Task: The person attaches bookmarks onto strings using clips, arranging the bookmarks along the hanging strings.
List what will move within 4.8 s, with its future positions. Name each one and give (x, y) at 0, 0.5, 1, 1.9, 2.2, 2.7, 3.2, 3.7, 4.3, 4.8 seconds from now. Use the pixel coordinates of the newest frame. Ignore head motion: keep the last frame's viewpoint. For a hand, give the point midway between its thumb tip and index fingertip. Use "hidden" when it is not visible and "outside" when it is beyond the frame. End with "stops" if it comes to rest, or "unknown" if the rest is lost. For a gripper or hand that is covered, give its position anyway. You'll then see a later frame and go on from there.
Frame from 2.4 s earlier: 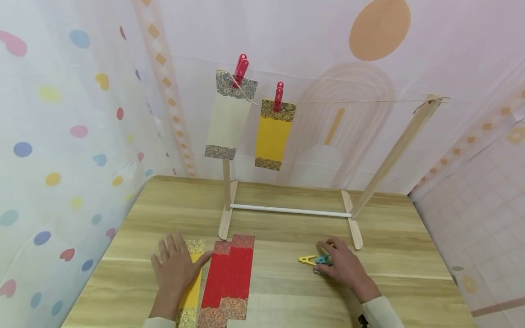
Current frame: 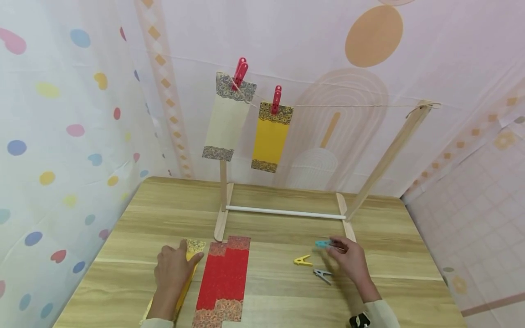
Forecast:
yellow bookmark: (180, 281) (187, 270) (188, 230) (223, 196) (234, 188) (243, 180) (254, 176) (262, 166) (267, 154) (271, 146)
light blue clip: (324, 244) (331, 236) (336, 227) (335, 204) (341, 196) (343, 181) (348, 164) (345, 140) (331, 118) (318, 102)
left hand: (182, 248) (185, 236) (199, 210) (234, 183) (247, 176) (255, 168) (265, 163) (272, 153) (277, 140) (281, 131)
right hand: (316, 242) (322, 235) (327, 223) (328, 203) (334, 193) (337, 178) (341, 161) (340, 138) (326, 115) (315, 96)

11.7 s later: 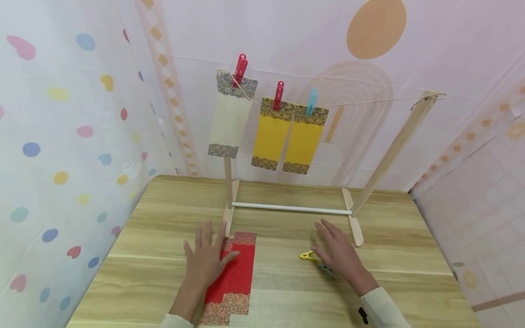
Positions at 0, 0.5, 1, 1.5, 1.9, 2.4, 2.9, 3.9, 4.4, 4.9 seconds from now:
red bookmark: (216, 287) (216, 287) (216, 287) (214, 282) (214, 283) (214, 282) (208, 276) (205, 260) (221, 238) (237, 221)
yellow clip: (308, 256) (308, 256) (308, 252) (308, 251) (309, 250) (312, 246) (318, 238) (335, 220) (344, 209) (358, 188)
red bookmark: (240, 272) (240, 272) (240, 272) (235, 275) stops
left hand: (219, 236) (212, 239) (211, 241) (210, 243) (209, 243) (209, 243) (205, 236) (200, 233) (214, 212) (230, 197)
right hand: (302, 233) (297, 243) (299, 249) (299, 250) (300, 250) (302, 245) (309, 239) (326, 219) (335, 208) (348, 188)

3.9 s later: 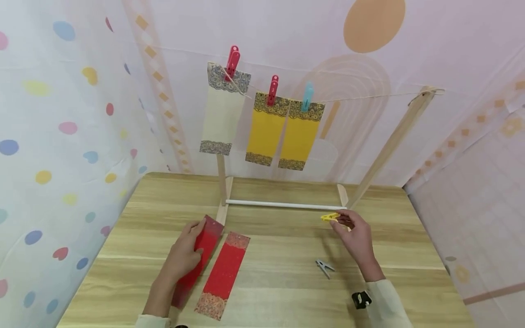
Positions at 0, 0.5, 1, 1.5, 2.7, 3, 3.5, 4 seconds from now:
red bookmark: (198, 261) (214, 238) (231, 221) (251, 209) (294, 179) (305, 169) (307, 155) (314, 146)
yellow clip: (331, 218) (339, 207) (354, 186) (355, 167) (356, 122) (356, 114) (359, 99) (358, 89)
left hand: (193, 232) (207, 211) (224, 195) (243, 183) (283, 155) (295, 144) (295, 131) (302, 121)
right hand: (321, 217) (330, 206) (344, 186) (349, 164) (350, 118) (349, 110) (354, 94) (354, 81)

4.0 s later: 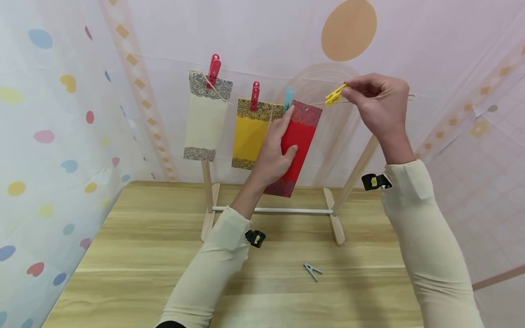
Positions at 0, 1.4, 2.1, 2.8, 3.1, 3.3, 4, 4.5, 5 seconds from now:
red bookmark: (295, 149) (318, 148) (319, 148) (320, 148) (318, 150) (318, 153) (320, 151) (322, 142) (322, 142)
yellow clip: (336, 95) (337, 101) (336, 101) (334, 100) (333, 102) stops
left hand: (284, 126) (307, 124) (308, 124) (309, 124) (308, 126) (306, 129) (297, 149) (258, 193) (218, 209)
right hand: (332, 87) (330, 90) (329, 91) (324, 89) (326, 90) (330, 90) (331, 141) (319, 193) (310, 216)

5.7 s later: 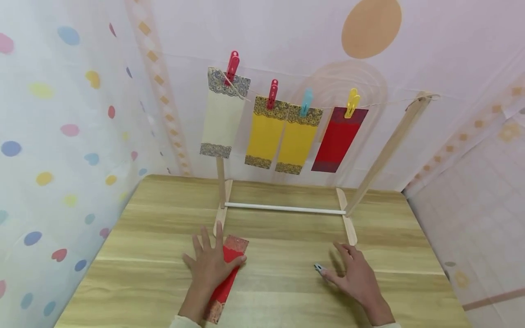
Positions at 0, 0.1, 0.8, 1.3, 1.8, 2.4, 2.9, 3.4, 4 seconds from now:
red bookmark: (225, 281) (225, 281) (213, 263) (213, 263) (210, 268) (218, 261) (235, 246) (260, 237) (271, 228)
gray clip: (321, 269) (321, 269) (322, 267) (322, 267) (328, 264) (336, 255) (343, 245) (349, 241) (362, 225)
left hand: (220, 239) (221, 242) (214, 245) (214, 247) (213, 249) (216, 246) (222, 232) (241, 224) (250, 217)
right hand: (315, 255) (313, 259) (317, 268) (316, 268) (321, 260) (329, 251) (336, 241) (340, 236) (356, 219)

